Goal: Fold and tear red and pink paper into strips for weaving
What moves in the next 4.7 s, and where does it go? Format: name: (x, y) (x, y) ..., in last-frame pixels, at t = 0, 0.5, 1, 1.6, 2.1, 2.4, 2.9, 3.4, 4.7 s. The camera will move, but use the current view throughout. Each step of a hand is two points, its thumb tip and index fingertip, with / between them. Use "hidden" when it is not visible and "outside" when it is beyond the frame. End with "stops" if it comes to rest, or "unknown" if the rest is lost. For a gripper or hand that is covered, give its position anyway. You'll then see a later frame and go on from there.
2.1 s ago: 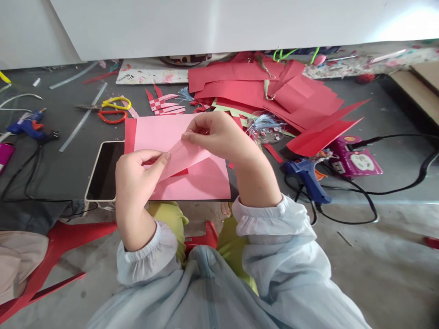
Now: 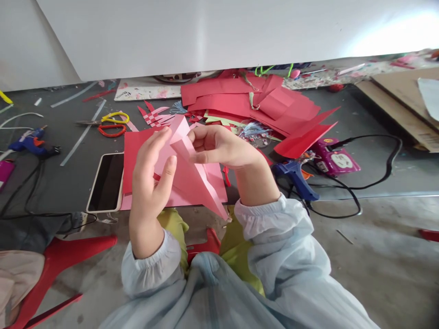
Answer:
pink paper sheet: (185, 169) (187, 175) (185, 173) (186, 173) (184, 173) (184, 173) (183, 172) (183, 172) (177, 160)
left hand: (176, 158)/(175, 136) (175, 157)/(173, 161) (173, 158)/(175, 160) (172, 158)/(171, 162) (172, 157)/(172, 160) (171, 155)/(171, 159) (169, 154)/(169, 159) (170, 155)/(170, 160) (178, 171)/(169, 177)
right hand: (188, 164)/(193, 153) (179, 170)/(180, 161) (176, 161)/(179, 157) (175, 164)/(176, 158) (175, 165)/(176, 158) (176, 166)/(179, 158) (176, 164)/(179, 158) (175, 162)/(178, 158) (177, 172)/(184, 171)

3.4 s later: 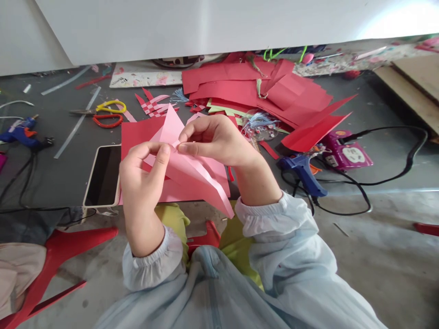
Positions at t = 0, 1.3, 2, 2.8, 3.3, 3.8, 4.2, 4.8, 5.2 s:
pink paper sheet: (184, 166) (177, 153) (172, 153) stops
left hand: (170, 147)/(169, 152) (179, 165)/(168, 171) (181, 165)/(173, 176) (179, 165)/(171, 164) unknown
right hand: (175, 154)/(178, 150) (177, 166)/(185, 164) (178, 160)/(183, 162) (177, 163)/(179, 162) (175, 163)/(177, 161) (174, 161)/(180, 162) (172, 161)/(180, 160) (178, 163)/(180, 164) (176, 164)/(179, 163)

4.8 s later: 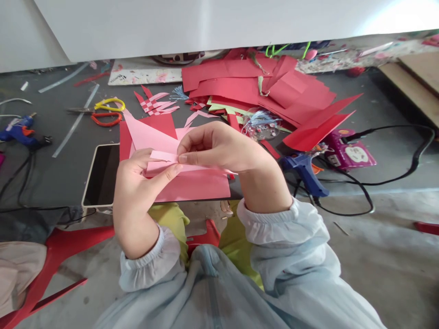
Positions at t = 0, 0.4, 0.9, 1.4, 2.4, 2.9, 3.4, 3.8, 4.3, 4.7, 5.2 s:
pink paper sheet: (171, 153) (172, 152) (173, 152) (173, 152) (176, 150) (186, 131) (197, 122) (195, 143) (193, 151) (194, 150) (216, 113)
left hand: (183, 165)/(175, 167) (182, 164)/(177, 163) (186, 168)/(182, 166) (185, 166)/(182, 161) (185, 168)/(177, 161) (151, 145)/(135, 125) (150, 142)/(145, 131) (169, 157)/(164, 152) (170, 158)/(165, 155) (171, 158)/(165, 156) (145, 137)/(145, 133)
right hand: (177, 163)/(179, 164) (174, 164)/(178, 163) (182, 164)/(184, 166) (181, 161)/(183, 163) (185, 163)/(191, 161) (211, 83)/(207, 101) (253, 53)/(211, 96) (232, 85)/(230, 97) (219, 124)/(218, 124) (224, 148)/(220, 130) (252, 95)/(244, 88)

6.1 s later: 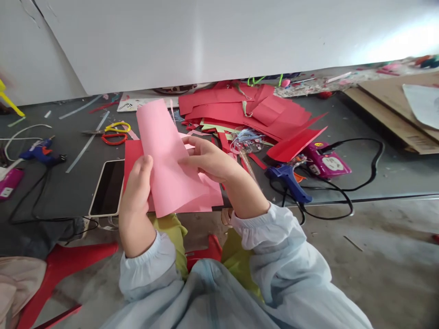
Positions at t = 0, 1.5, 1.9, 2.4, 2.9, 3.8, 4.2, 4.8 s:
pink paper sheet: (171, 163) (161, 174) (162, 175) (163, 174) (161, 172) (158, 171) (156, 169) (154, 170)
left hand: (155, 154)/(159, 157) (162, 164)/(146, 164) (159, 162)/(145, 162) (158, 161)/(145, 160) (159, 163)/(142, 160) (156, 162)/(138, 160) (153, 161)/(138, 158) (152, 162)/(134, 158)
right hand: (177, 165)/(175, 148) (155, 170)/(167, 169) (153, 167)/(165, 167) (159, 164)/(164, 167) (157, 165)/(166, 169) (157, 166)/(166, 171) (156, 164)/(165, 168) (156, 168)/(166, 172)

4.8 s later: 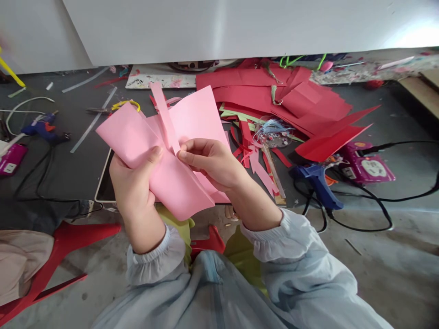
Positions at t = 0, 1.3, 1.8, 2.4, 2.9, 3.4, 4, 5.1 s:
left hand: (168, 147)/(145, 141) (179, 151)/(155, 143) (174, 151)/(152, 146) (173, 151)/(148, 144) (170, 149)/(145, 142) (168, 149)/(144, 142) (166, 148)/(143, 140) (157, 148)/(137, 142)
right hand: (175, 155)/(182, 160) (178, 146)/(184, 152) (179, 150)/(184, 156) (179, 152)/(184, 157) (179, 152)/(186, 159) (179, 152)/(185, 157) (179, 152)/(186, 158) (177, 159)/(183, 160)

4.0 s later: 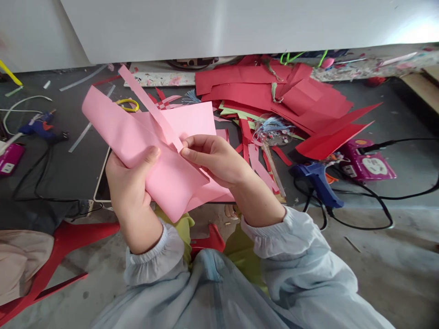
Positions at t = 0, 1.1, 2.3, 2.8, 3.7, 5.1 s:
pink paper sheet: (163, 152) (160, 155) (157, 154) (156, 153) (171, 148) (156, 123)
left hand: (164, 147)/(141, 139) (156, 147)/(135, 141) (151, 148)/(130, 143) (147, 147)/(127, 140) unknown
right hand: (177, 151)/(185, 157) (175, 158)/(182, 159) (178, 156)/(186, 157) (178, 162)/(184, 158) (176, 142)/(183, 148) (173, 150)/(176, 154)

